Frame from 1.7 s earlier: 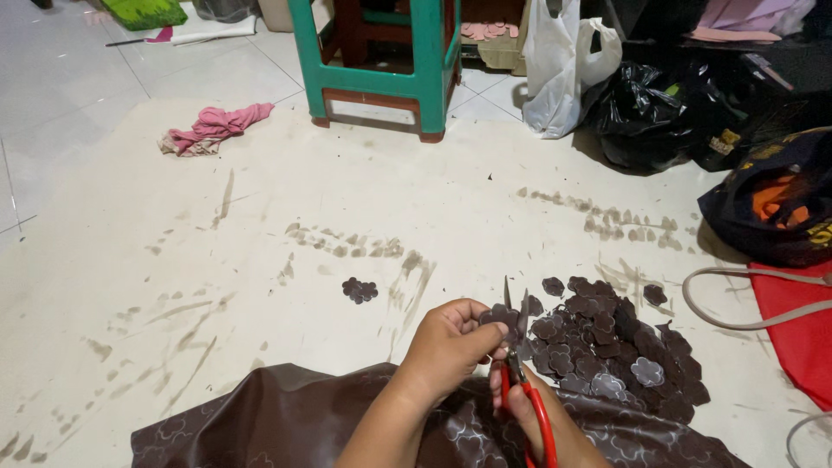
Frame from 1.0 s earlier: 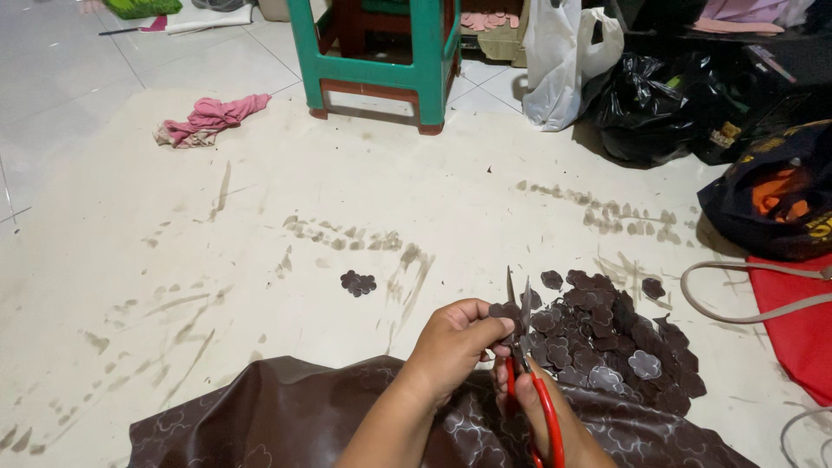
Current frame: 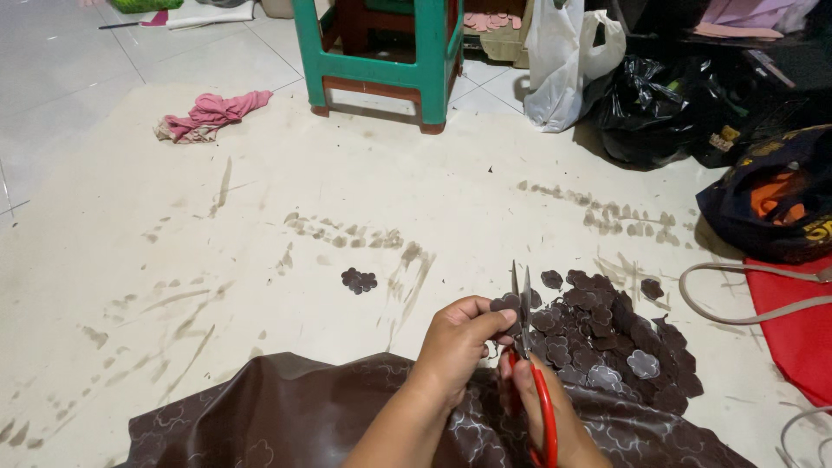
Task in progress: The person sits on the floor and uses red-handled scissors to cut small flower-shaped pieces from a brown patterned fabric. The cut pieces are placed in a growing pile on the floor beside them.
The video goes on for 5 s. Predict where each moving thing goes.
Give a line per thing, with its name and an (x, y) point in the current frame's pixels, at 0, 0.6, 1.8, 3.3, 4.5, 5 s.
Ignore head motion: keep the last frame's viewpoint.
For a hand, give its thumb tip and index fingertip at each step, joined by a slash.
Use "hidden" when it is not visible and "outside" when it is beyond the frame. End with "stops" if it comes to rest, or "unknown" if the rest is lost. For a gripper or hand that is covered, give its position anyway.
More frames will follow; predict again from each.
small brown fabric flower: (507, 309) (499, 308) (489, 303) (485, 300) (481, 292) (488, 298)
left hand: (509, 313)/(506, 322) (500, 311)/(497, 320) (495, 303)/(496, 309) (489, 299)/(492, 306) (483, 295)/(489, 301) (493, 307)/(499, 311)

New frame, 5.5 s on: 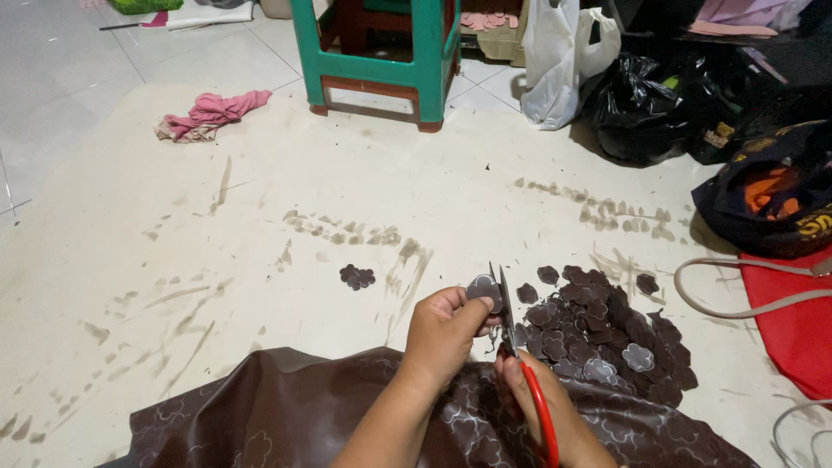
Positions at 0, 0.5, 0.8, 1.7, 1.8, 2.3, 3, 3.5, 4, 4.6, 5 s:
small brown fabric flower: (484, 292) (482, 291) (480, 291) (486, 295) (486, 294) (492, 299) (503, 311) (507, 315) (506, 314) (502, 312) (493, 310)
left hand: (487, 300)/(493, 308) (485, 298)/(483, 309) (483, 297)/(481, 311) (490, 302)/(489, 312) (489, 302)/(485, 315) (497, 308)/(497, 306) (504, 319)/(501, 319) (511, 319)/(509, 322) (508, 316)/(509, 316) (503, 311)/(504, 315) (492, 304)/(495, 310)

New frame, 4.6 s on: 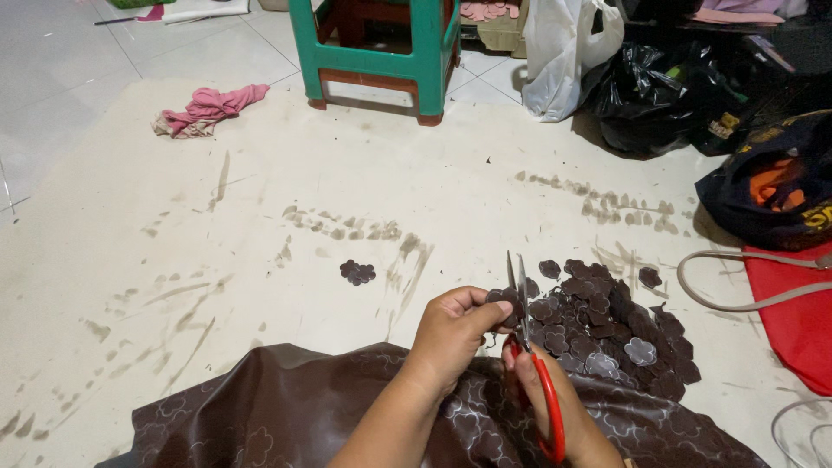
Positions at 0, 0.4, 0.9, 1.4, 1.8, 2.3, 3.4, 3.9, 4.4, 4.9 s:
red-handled scissors: (523, 339) (516, 339) (513, 343) (510, 343) (514, 344) (505, 348) (506, 347) (507, 347) (507, 350) (504, 357)
small brown fabric flower: (503, 307) (494, 304) (491, 307) (489, 305) (478, 290) (480, 296) (480, 297) (474, 294) (479, 296) (475, 305)
left hand: (504, 306)/(505, 310) (493, 299)/(497, 305) (494, 299)/(497, 311) (491, 297)/(494, 308) (486, 297)/(491, 290) (492, 301)/(490, 306) (491, 302)/(493, 307) (485, 300)/(486, 302) (486, 306)/(482, 292) (484, 315)/(468, 289)
right hand: (522, 351)/(509, 375) (512, 356)/(502, 373) (509, 359)/(499, 375) (511, 354)/(499, 374) (504, 358)/(495, 373) (502, 363)/(492, 376) (507, 359)/(494, 384) (510, 362)/(503, 385) (504, 365)/(494, 378) (499, 378)/(497, 385)

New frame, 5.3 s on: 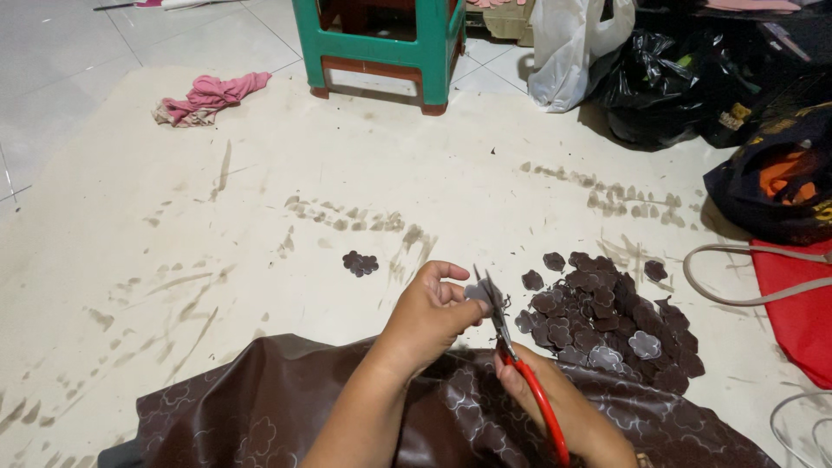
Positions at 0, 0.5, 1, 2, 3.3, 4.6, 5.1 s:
small brown fabric flower: (478, 295) (490, 291) (489, 291) (485, 294) (503, 310) (500, 308) (498, 304)
left hand: (485, 304)/(469, 276) (491, 300)/(492, 313) (491, 300)/(492, 313) (489, 302)/(486, 301) (507, 308)/(505, 307) (501, 300)/(502, 306) (497, 298)/(499, 302)
right hand: (502, 365)/(505, 382) (507, 363)/(500, 371) (513, 359)/(504, 375) (508, 367)/(503, 378) (520, 365)/(502, 371) (516, 362)/(495, 368) (516, 353)/(503, 372)

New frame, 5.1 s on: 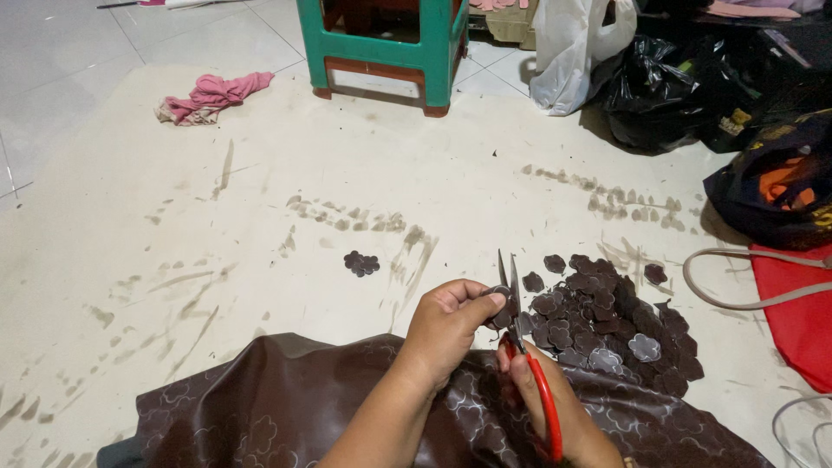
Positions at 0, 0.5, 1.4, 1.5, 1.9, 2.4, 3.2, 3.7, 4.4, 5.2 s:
small brown fabric flower: (499, 306) (493, 305) (481, 302) (481, 301) (477, 295) (474, 290) (469, 281) (474, 290) stops
left hand: (497, 299)/(499, 303) (495, 298)/(497, 299) (485, 289)/(487, 297) (485, 289)/(487, 296) (483, 287)/(483, 291) (480, 286)/(480, 290) (472, 287)/(472, 293) (483, 296)/(481, 303) (482, 294)/(478, 305) (481, 296)/(482, 300)
right hand: (517, 355)/(503, 373) (516, 351)/(503, 374) (508, 351)/(512, 382) (507, 351)/(511, 381) (505, 352)/(512, 385) (502, 352)/(511, 383) (495, 352)/(503, 385) (501, 357)/(495, 375) (502, 351)/(497, 377) (498, 357)/(496, 375)

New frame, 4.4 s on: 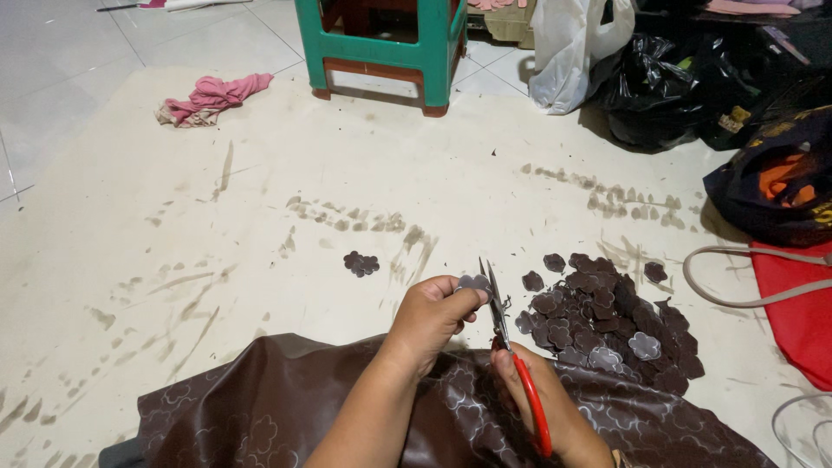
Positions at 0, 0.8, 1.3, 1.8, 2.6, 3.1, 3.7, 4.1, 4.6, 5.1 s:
small brown fabric flower: (473, 287) (471, 287) (472, 287) (470, 287) (477, 288) (478, 289) (481, 291) (491, 296) (489, 295) (496, 304)
left hand: (481, 294)/(477, 304) (480, 295)/(482, 299) (481, 296)/(483, 300) (479, 295)/(480, 301) (481, 299)/(477, 308) (484, 299)/(478, 306) (487, 299)/(487, 305) (498, 304)/(493, 299) (494, 299)/(492, 300) (499, 308)/(496, 309)

